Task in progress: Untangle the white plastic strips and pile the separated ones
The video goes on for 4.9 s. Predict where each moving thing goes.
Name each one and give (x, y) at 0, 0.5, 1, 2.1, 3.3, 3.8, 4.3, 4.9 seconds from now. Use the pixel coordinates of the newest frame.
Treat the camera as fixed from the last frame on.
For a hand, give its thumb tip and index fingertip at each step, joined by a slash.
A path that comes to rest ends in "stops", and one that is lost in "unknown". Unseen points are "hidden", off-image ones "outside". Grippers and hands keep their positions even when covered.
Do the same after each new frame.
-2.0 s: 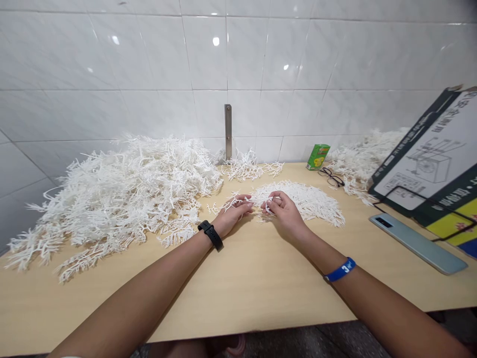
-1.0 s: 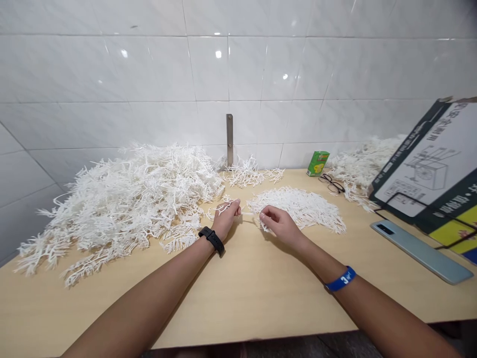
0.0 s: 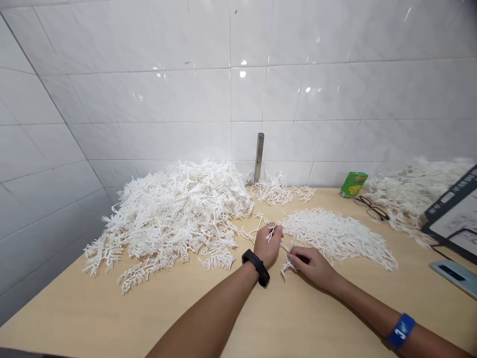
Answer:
small tangle of white plastic strips: (282, 246) (283, 245) (282, 247) (285, 243) (294, 245) (296, 247) (293, 248) (291, 238)
left hand: (281, 225)/(282, 237) (282, 231)/(284, 235) (279, 231)/(281, 234) (275, 225)/(274, 242) (302, 232)/(304, 234) (304, 236)/(307, 244) (297, 231)/(298, 247) (287, 223)/(293, 227)
right hand: (288, 254)/(297, 267) (288, 251)/(295, 262) (290, 251)/(297, 260) (296, 244)/(297, 250) (295, 247)/(295, 250) (299, 245)/(299, 249) (298, 251)/(302, 260) (310, 236)/(303, 233)

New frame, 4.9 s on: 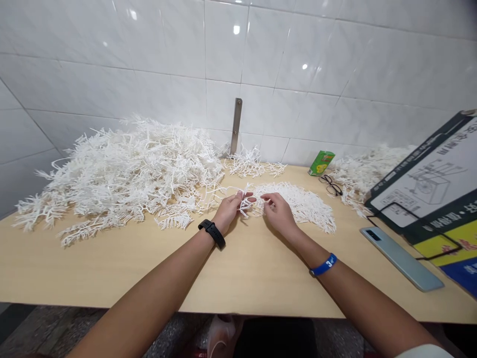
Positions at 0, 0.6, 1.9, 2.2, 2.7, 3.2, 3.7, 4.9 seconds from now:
small tangle of white plastic strips: (248, 204) (250, 210) (251, 210) (251, 211) (236, 201) (249, 210) (240, 208) (241, 208)
left hand: (244, 189)/(253, 195) (256, 200)/(258, 210) (255, 201)/(256, 213) (254, 199)/(257, 208) (238, 188)/(243, 200) (253, 198)/(258, 206) (242, 191)/(247, 198) (243, 191)/(250, 199)
right hand: (266, 203)/(261, 200) (252, 211)/(254, 219) (250, 212)/(253, 220) (253, 212)/(256, 223) (255, 218)/(260, 231) (254, 208)/(251, 213) (246, 219)/(255, 231) (246, 223)/(249, 236)

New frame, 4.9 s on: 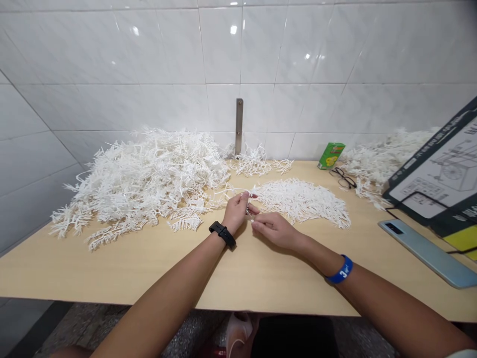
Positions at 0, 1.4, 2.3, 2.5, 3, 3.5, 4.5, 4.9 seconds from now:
small tangle of white plastic strips: (248, 207) (247, 196) (250, 119) hidden hidden hidden hidden hidden
left hand: (249, 190)/(257, 197) (247, 188)/(254, 197) (203, 273)/(215, 273) unknown
right hand: (254, 222)/(258, 235) (284, 197)/(276, 184) (277, 132)/(265, 133) (271, 127)/(266, 123) (212, 217)/(198, 213) (210, 223)/(211, 223) (209, 225)/(208, 221) (209, 228)/(213, 225)

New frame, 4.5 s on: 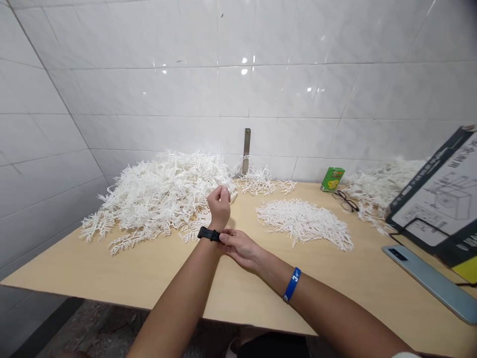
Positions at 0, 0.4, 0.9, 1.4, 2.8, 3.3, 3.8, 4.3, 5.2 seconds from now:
large branching clump of white plastic strips: (193, 229) (193, 229) (193, 229) hidden (274, 228) (257, 242) (245, 237) (241, 231) (243, 237)
left hand: (226, 187)/(228, 202) (228, 190)/(229, 205) (226, 188)/(224, 204) (222, 186)/(219, 202) (215, 199)/(219, 205) (260, 205)/(262, 213) (258, 211)/(252, 217) (252, 204)/(246, 210) (254, 210)/(249, 222)

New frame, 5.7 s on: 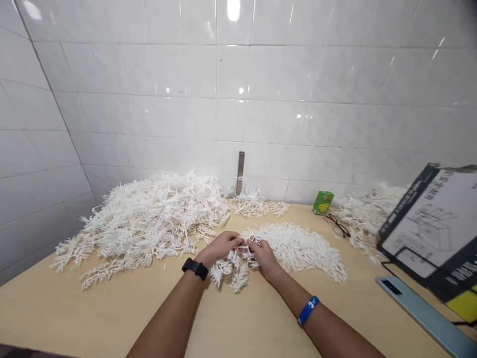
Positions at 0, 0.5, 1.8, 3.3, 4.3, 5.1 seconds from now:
large branching clump of white plastic strips: (233, 266) (222, 267) (100, 287) (170, 294) stops
small sprig of white plastic strips: hidden hidden hidden (220, 299) (223, 305) (223, 313)
left hand: (246, 240)/(242, 249) (233, 242)/(228, 250) (91, 351)/(101, 326) (223, 298)/(223, 284) (218, 296)/(219, 311) (218, 303)/(226, 302)
right hand: (245, 239)/(247, 247) (232, 260)/(233, 268) (231, 267)/(225, 255) (224, 288)/(232, 302) (246, 250)/(242, 259) (242, 255)/(249, 270)

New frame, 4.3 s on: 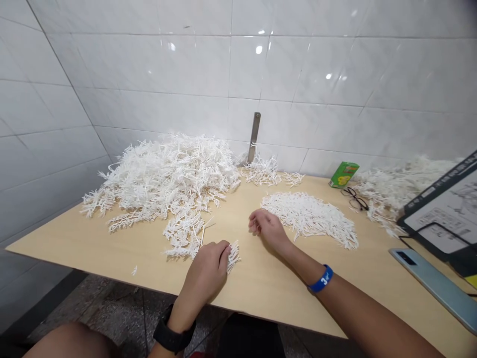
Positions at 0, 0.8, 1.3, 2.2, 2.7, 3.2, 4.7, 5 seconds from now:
left hand: (228, 248)/(229, 260) (228, 254)/(235, 254) (230, 253)/(229, 248) (232, 251)/(231, 261) (232, 254)/(228, 267) (232, 252)/(231, 262) (232, 253)/(230, 266) (234, 254)/(232, 266)
right hand: (257, 211)/(252, 220) (252, 216)/(258, 230) (265, 209)/(264, 197) (236, 235)/(245, 250) (272, 205)/(266, 200) (232, 249)/(226, 244) (249, 220)/(242, 212) (234, 242)/(227, 248)

